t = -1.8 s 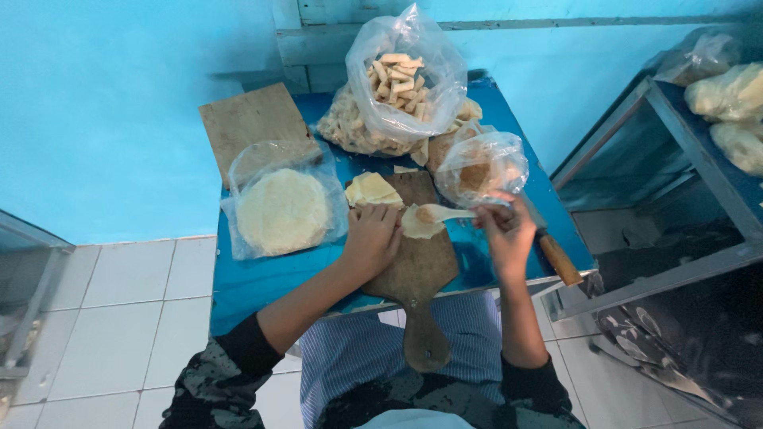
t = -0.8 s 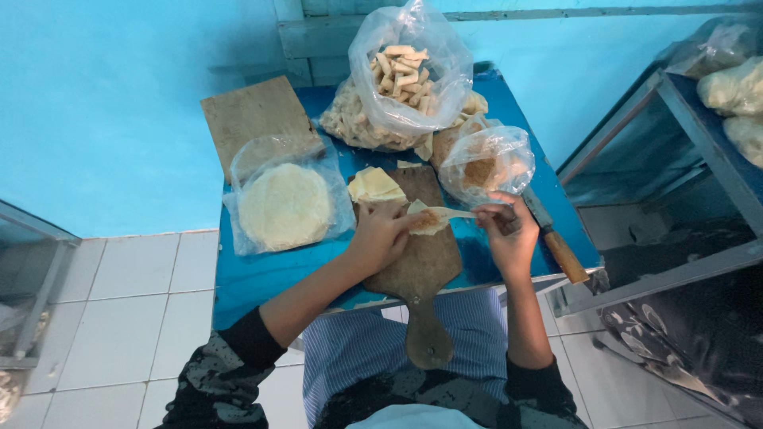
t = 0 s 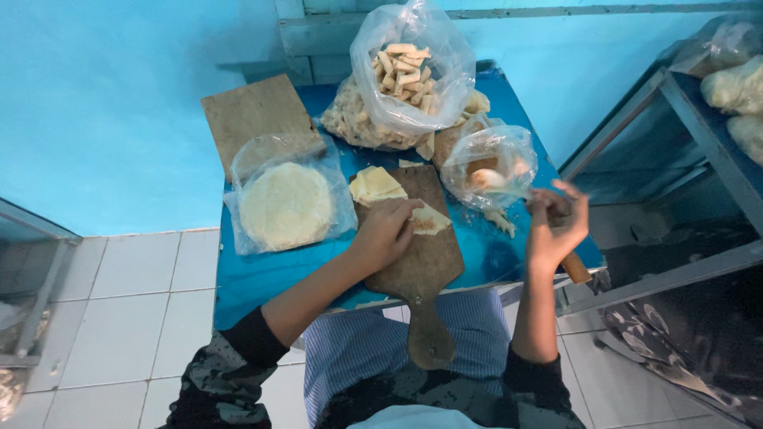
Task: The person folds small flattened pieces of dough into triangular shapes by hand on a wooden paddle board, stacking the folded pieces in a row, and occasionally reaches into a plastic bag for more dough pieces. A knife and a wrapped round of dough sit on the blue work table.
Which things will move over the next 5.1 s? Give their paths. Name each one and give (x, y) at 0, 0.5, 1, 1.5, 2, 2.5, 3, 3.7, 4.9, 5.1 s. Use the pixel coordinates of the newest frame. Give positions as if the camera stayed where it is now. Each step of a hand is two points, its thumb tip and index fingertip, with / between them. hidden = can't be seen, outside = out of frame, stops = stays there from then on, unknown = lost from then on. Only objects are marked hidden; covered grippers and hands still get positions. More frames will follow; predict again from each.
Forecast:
left hand: (412, 223)/(420, 205) (418, 233)/(420, 225) (420, 229)/(421, 221) (422, 229)/(424, 215) (421, 233)/(421, 224) (415, 230)/(417, 223) (407, 222)/(412, 220) (412, 227)/(410, 222) (411, 216)/(412, 213) (415, 211)/(414, 203)
right hand: (536, 195)/(553, 181) (448, 222)/(458, 200) (456, 220)/(460, 189) (434, 222)/(444, 186) (442, 232)/(435, 208) (432, 234)/(431, 202) (431, 217)/(418, 178) (430, 225)/(419, 201) (434, 212)/(424, 180) (432, 214)/(425, 180)

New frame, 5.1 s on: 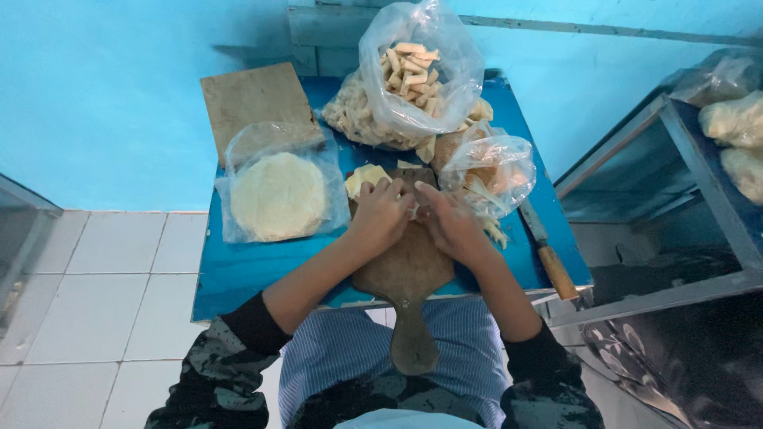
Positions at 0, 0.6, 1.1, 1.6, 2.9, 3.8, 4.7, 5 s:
dough wrapper with filling: (415, 211) (412, 204) (404, 198) (463, 171) hidden hidden hidden hidden
small thin dough wrapper: hidden hidden hidden (384, 185) (425, 218) (420, 215) (402, 217) (401, 217)
left hand: (409, 213)/(409, 204) (405, 213)/(407, 204) (393, 179)/(395, 170) (383, 178)/(383, 172) (405, 222)/(405, 212) (393, 234)/(399, 221) (382, 183)/(381, 180) (362, 146)/(358, 143)
right hand: (426, 218)/(422, 183) (424, 210)/(421, 182) (419, 209)/(417, 175) (462, 174)/(480, 180) (439, 223)/(430, 202) (438, 219)/(427, 198) (409, 216)/(394, 193) (407, 214)/(393, 193)

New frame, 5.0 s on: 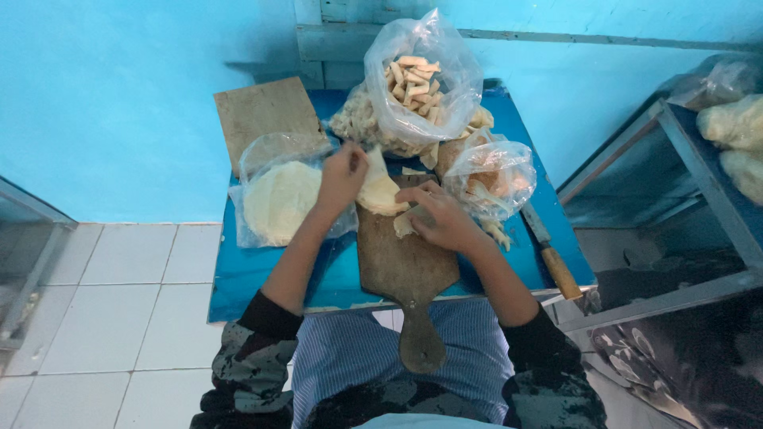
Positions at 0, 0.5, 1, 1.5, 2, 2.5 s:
small thin dough wrapper: (407, 223) (429, 228) hidden hidden hidden hidden
fan-shaped dough wrapper: (377, 174) (426, 205) (417, 229) (423, 231) (419, 230) (415, 230)
fan-shaped dough wrapper: hidden hidden (376, 190) (376, 190) (395, 199) (391, 192)
left hand: (368, 155)/(363, 152) (415, 214)/(418, 199) (409, 224)/(409, 200) (414, 228)/(416, 205) (390, 209)/(386, 197) (385, 199)/(384, 197)
right hand: (412, 220)/(399, 199) (428, 191)/(428, 159) (432, 232)/(431, 186) (437, 239)/(433, 193) (426, 217)/(421, 185) (418, 224)/(409, 192)

